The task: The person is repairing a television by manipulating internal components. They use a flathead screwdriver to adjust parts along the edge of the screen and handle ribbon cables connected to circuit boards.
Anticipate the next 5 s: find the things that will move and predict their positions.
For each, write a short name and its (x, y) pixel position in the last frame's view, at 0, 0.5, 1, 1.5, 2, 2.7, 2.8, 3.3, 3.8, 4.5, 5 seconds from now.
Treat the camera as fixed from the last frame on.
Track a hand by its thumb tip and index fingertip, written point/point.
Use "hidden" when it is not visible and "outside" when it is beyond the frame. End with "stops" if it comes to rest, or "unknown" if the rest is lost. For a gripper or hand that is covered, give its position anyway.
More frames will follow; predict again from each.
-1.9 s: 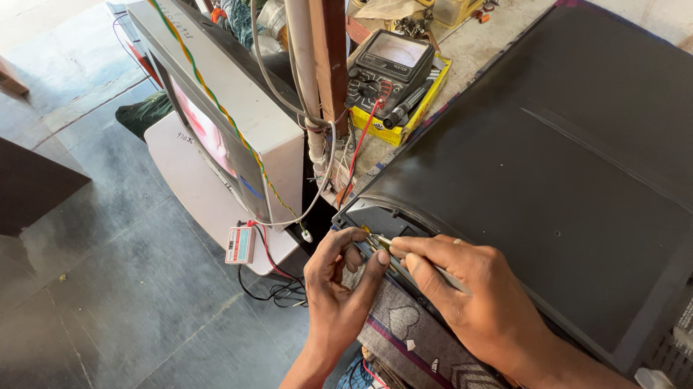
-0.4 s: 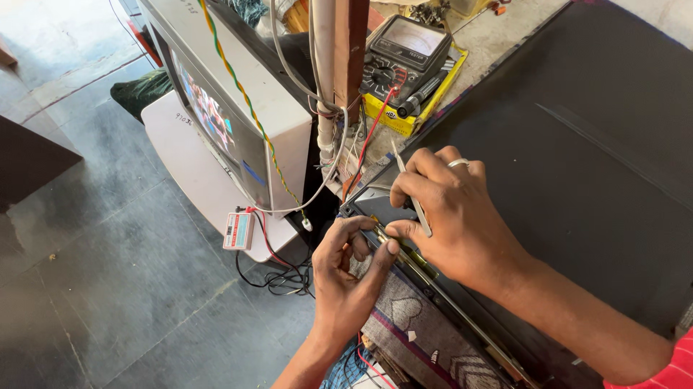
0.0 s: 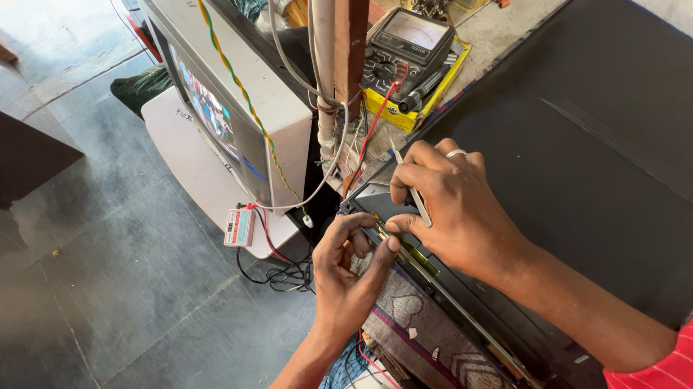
flat metal blade tool (screwdriver): (412, 186) (410, 198) (409, 193) (409, 193) (405, 197) (401, 197) (406, 189) (408, 196) (416, 190) (408, 205) (419, 195)
long narrow circuit board strip: (460, 306) (462, 313) (464, 315) (465, 315) (464, 320) (466, 317) (467, 306) (456, 305) (457, 324) (381, 243) (388, 239)
left hand: (394, 242)/(377, 223) (392, 244)/(375, 223) (391, 244)/(376, 223) (392, 245)/(376, 225) (391, 245)/(375, 223) (391, 244)/(375, 225) (392, 242)/(378, 227) (374, 219)/(363, 211) (375, 217)/(361, 211) (375, 216)/(364, 208) (379, 213)/(370, 205)
right hand: (388, 229)/(402, 205) (389, 228)/(409, 206) (391, 221)/(409, 202) (383, 224)/(407, 203) (382, 221)/(404, 203) (375, 201)/(375, 196) (385, 188)/(368, 183) (398, 230)/(386, 206) (400, 232)/(395, 217) (387, 238)/(392, 215) (405, 233)/(403, 218)

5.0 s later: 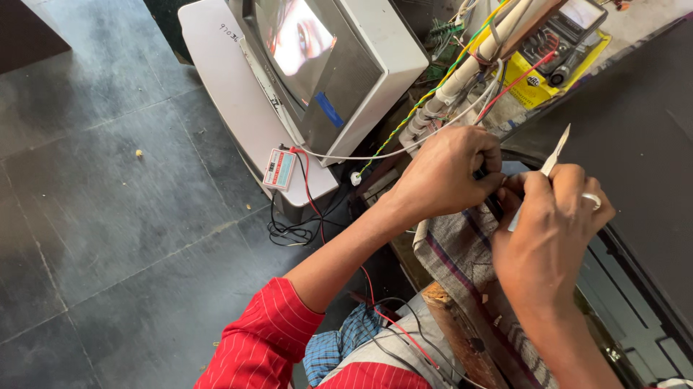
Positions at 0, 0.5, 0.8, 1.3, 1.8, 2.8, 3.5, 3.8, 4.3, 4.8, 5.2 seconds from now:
flat metal blade tool (screwdriver): (546, 171) (549, 166) (546, 170) (537, 181) (525, 178) (626, 306) outside outside outside outside outside
long narrow circuit board strip: (495, 207) hidden hidden hidden hidden (568, 273) (565, 320) (587, 328) (586, 341) (637, 369) (618, 361)
left hand: (494, 180)/(485, 171) (493, 181)/(486, 172) (492, 181)/(486, 173) (494, 182)/(486, 171) (492, 185)/(487, 171) (490, 202)/(524, 189) (549, 271)/(561, 247) (601, 338)/(617, 323) (613, 353)/(623, 343) (620, 363)/(636, 360) (602, 356)/(619, 353)
right hand: (513, 205)/(522, 189) (511, 207)/(519, 191) (516, 206)/(522, 191) (512, 215)/(520, 182) (503, 193)/(512, 181) (588, 304)/(604, 289) outside outside outside outside outside

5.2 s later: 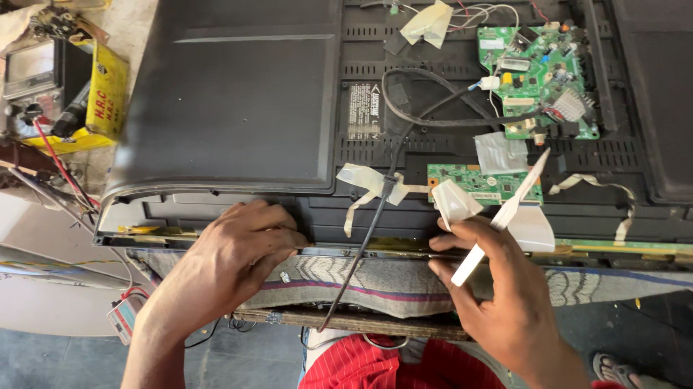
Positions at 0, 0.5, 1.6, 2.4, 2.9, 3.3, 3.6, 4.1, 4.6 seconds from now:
flat metal blade tool (screwdriver): (501, 219) (517, 225) (508, 254) (504, 268) (507, 292) (531, 292) (585, 305) (436, 371) (540, 379)
long narrow circuit board strip: (303, 249) (298, 246) (287, 244) (289, 250) (300, 263) (296, 265) stops
white ribbon cable with blue tip: (455, 202) (466, 206) (471, 229) (481, 227) (488, 241) (477, 241) (458, 230) stops
black power cord: (368, 232) (368, 232) (309, 211) (304, 219) (307, 226) (293, 244) (324, 236) (337, 251) (340, 230)
left hand: (282, 263)/(294, 245) (284, 275)/(272, 268) (252, 260)/(263, 238) (250, 268)/(261, 245) (251, 279)/(259, 257) (252, 288)/(256, 271) (285, 304)/(272, 284) (310, 323)/(298, 296) (320, 304)/(308, 274)
right hand: (438, 270)/(458, 224) (443, 264)/(468, 223) (452, 266)/(475, 216) (479, 236)/(481, 218) (470, 266)/(477, 239) (473, 288)/(493, 241) (480, 332)/(530, 288) outside/(438, 377) (503, 359)/(488, 350)

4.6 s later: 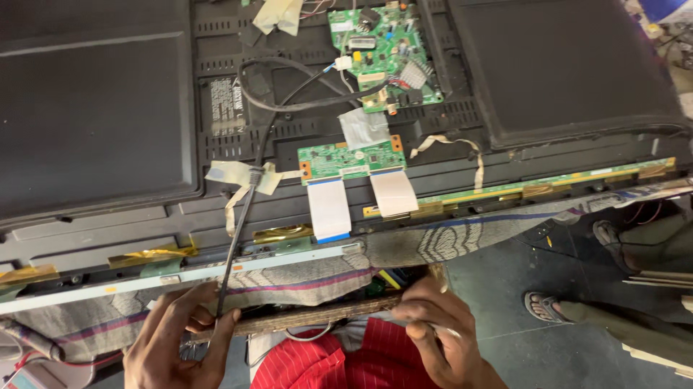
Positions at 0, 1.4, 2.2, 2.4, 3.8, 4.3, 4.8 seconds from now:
long narrow circuit board strip: (531, 187) (531, 187) (561, 182) (567, 180) (584, 177) (514, 192) (494, 201)
left hand: (230, 313)/(211, 285) (448, 227)/(462, 211) (438, 254)/(454, 221) (440, 251)/(453, 220) (449, 223)/(451, 202) (459, 220)/(469, 188) (464, 222)/(473, 186)
right hand: (409, 319)/(399, 315) (420, 293)/(410, 287) (505, 211)/(489, 189) (492, 202)/(486, 185) (495, 192)/(489, 174) outside (653, 178)/(651, 162)

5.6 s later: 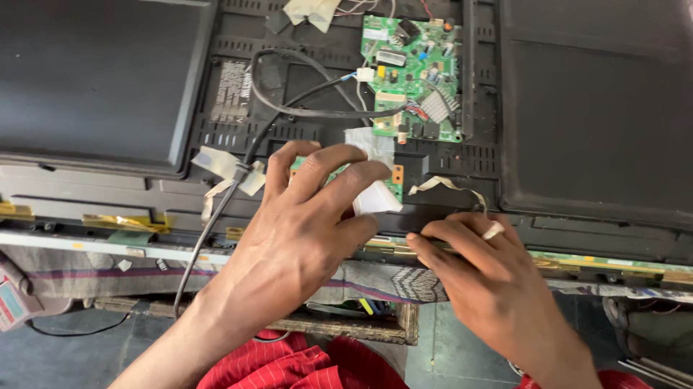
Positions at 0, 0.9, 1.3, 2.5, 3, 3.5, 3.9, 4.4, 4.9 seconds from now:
flat metal blade tool (screwdriver): hidden hidden hidden (469, 242) (443, 223) (404, 220) hidden hidden hidden
long narrow circuit board strip: (563, 260) (540, 263) (461, 258) stops
white ribbon cable with blue tip: (376, 198) (390, 213) (380, 210) (377, 215) (386, 206) (390, 202) (382, 223) (378, 223) (377, 224)
left hand: (354, 241)/(351, 231) (367, 250)/(361, 242) (339, 243)/(349, 231) (337, 248)/(354, 220) (366, 221)/(345, 199) (373, 216)/(355, 212) (348, 254)/(355, 226) (349, 259)/(355, 219) (347, 261)/(354, 218)
right hand: (442, 268)/(418, 240) (439, 270)/(426, 253) (355, 316)/(346, 308) (452, 253)/(441, 236) (430, 235)/(431, 218) (415, 224)/(413, 209) (413, 219)/(408, 207) (414, 220)/(405, 211) (429, 215)/(408, 209)

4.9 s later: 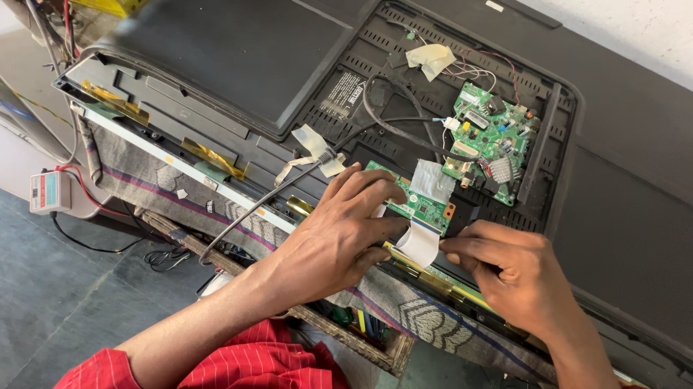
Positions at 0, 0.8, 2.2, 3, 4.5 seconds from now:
long narrow circuit board strip: (479, 303) (479, 303) (479, 304) (450, 288) (440, 281)
white ribbon cable with blue tip: (418, 243) (420, 245) (419, 247) (446, 214) (446, 211)
left hand: (381, 263)/(404, 228) (389, 255)/(391, 248) (379, 262)/(411, 232) (376, 249)/(435, 212) (381, 250)/(434, 209)
right hand: (459, 258)/(444, 245) (488, 266)/(449, 249) (448, 262)/(447, 251) (456, 267)/(427, 241) (462, 283)/(426, 247)

